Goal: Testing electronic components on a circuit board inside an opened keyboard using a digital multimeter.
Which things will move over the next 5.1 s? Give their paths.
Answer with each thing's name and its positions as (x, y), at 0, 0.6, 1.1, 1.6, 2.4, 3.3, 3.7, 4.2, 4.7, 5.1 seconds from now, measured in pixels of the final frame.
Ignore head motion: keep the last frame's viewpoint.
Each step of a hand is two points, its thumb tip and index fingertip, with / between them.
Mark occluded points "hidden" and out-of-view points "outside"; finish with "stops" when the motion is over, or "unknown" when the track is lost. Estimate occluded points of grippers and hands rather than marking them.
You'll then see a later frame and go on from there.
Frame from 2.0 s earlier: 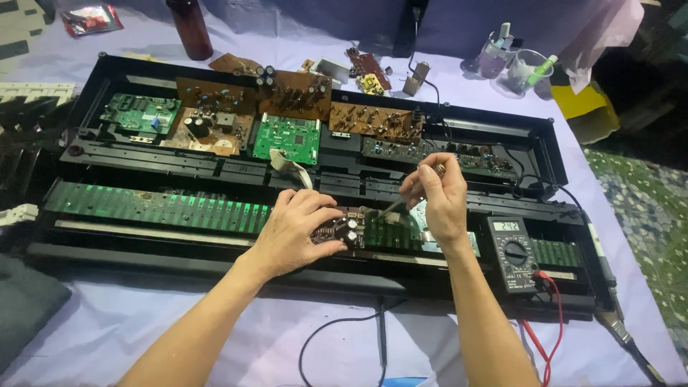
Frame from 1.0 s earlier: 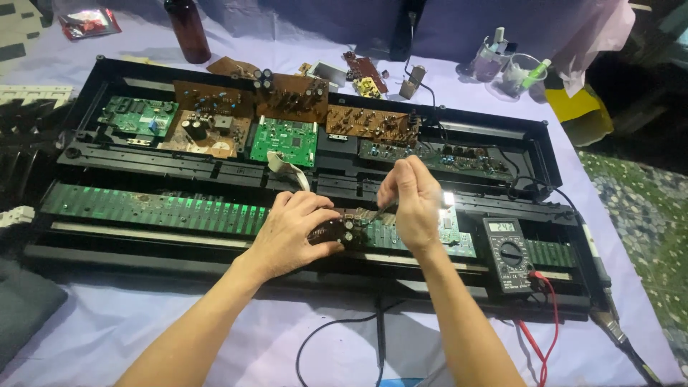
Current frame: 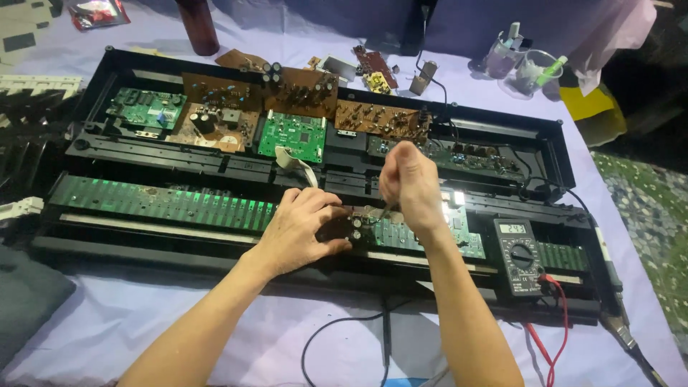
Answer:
thin metal screwdriver: (387, 207) (384, 210) (385, 211) (386, 203) (390, 194) (391, 198) (385, 210) (390, 209) (394, 204) (396, 199)
right hand: (409, 144)/(387, 178) (400, 147)/(384, 180) (418, 146)/(394, 162) (390, 148)/(393, 162) (385, 173)/(391, 167) (386, 172)/(394, 180) (405, 149)/(391, 191) (420, 145)/(397, 169) (442, 141)/(411, 169) (429, 138)/(402, 159)

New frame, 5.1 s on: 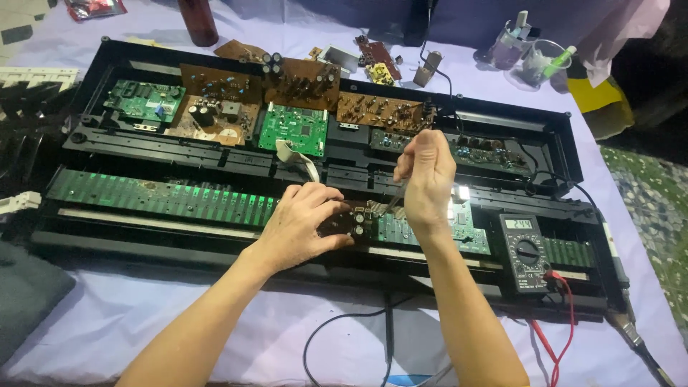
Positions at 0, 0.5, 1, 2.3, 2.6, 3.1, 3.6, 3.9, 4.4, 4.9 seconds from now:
right hand: (434, 131)/(406, 152) (424, 136)/(394, 158) (439, 133)/(399, 180) (432, 138)/(419, 189) (428, 137)/(418, 186) (391, 163)/(384, 167) (395, 166)/(397, 161) (401, 185)/(381, 161) (410, 179)/(386, 148) (388, 170)/(387, 148)

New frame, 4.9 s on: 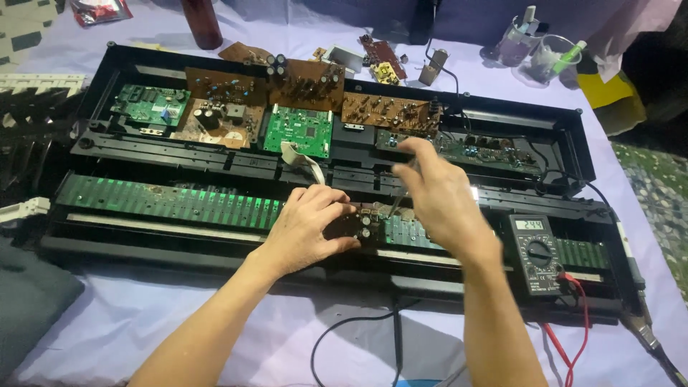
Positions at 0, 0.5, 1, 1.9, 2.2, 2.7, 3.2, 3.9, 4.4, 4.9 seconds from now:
thin metal screwdriver: (404, 190) (408, 188) (404, 197) (409, 193) (404, 190) (405, 188) (402, 191) (440, 207) (436, 213) (435, 215)
right hand: (395, 172)/(394, 149) (403, 174)/(409, 173) (412, 187)/(391, 156) (407, 178)/(399, 174) (404, 174)/(391, 150) (398, 176)/(395, 172) (394, 175)/(393, 175) (439, 181)/(435, 190) (434, 192)/(429, 202) (437, 200)/(429, 207)

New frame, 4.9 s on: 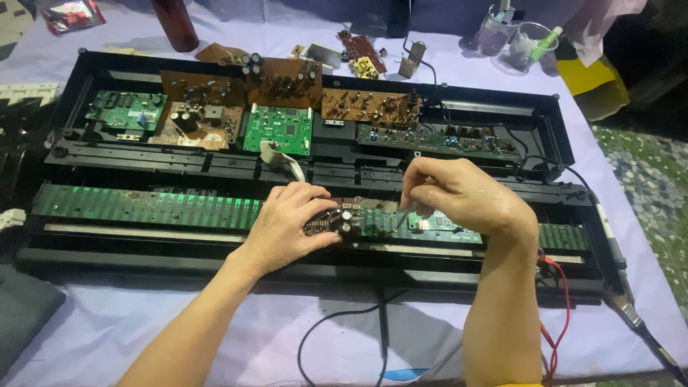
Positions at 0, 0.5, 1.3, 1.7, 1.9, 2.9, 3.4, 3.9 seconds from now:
thin metal screwdriver: (411, 205) (410, 207) (410, 210) (405, 217) (400, 222) (396, 197) (401, 214) (412, 207)
right hand: (411, 190)/(404, 199) (413, 192)/(403, 200) (408, 197)/(401, 194) (411, 180)/(399, 202) (423, 169)/(407, 213) (397, 138)/(383, 174) (419, 163)/(398, 176) (441, 159)/(419, 175)

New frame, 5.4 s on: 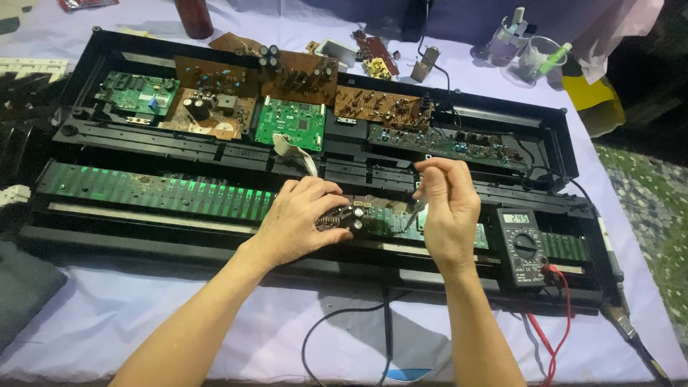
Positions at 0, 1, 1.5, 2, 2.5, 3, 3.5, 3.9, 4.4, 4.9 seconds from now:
right hand: (436, 166)/(418, 167) (425, 174)/(427, 174) (422, 179)/(429, 162) (438, 180)/(425, 164) (441, 177)/(434, 161) (432, 178)/(421, 162) (455, 193)/(424, 176) (446, 191)/(424, 172) (436, 207)/(415, 172) (438, 191)/(424, 165)

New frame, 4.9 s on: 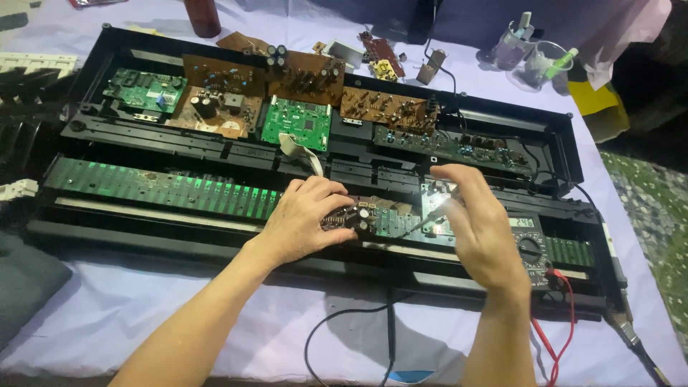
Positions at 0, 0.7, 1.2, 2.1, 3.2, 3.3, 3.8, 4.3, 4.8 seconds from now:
right hand: (446, 194)/(432, 167) (435, 201)/(434, 167) (439, 207)/(430, 173) (434, 188)/(448, 174) (433, 208)/(415, 183) (440, 202)/(424, 183) (437, 193)/(429, 184) (442, 188)/(437, 185) (445, 184)/(445, 181)

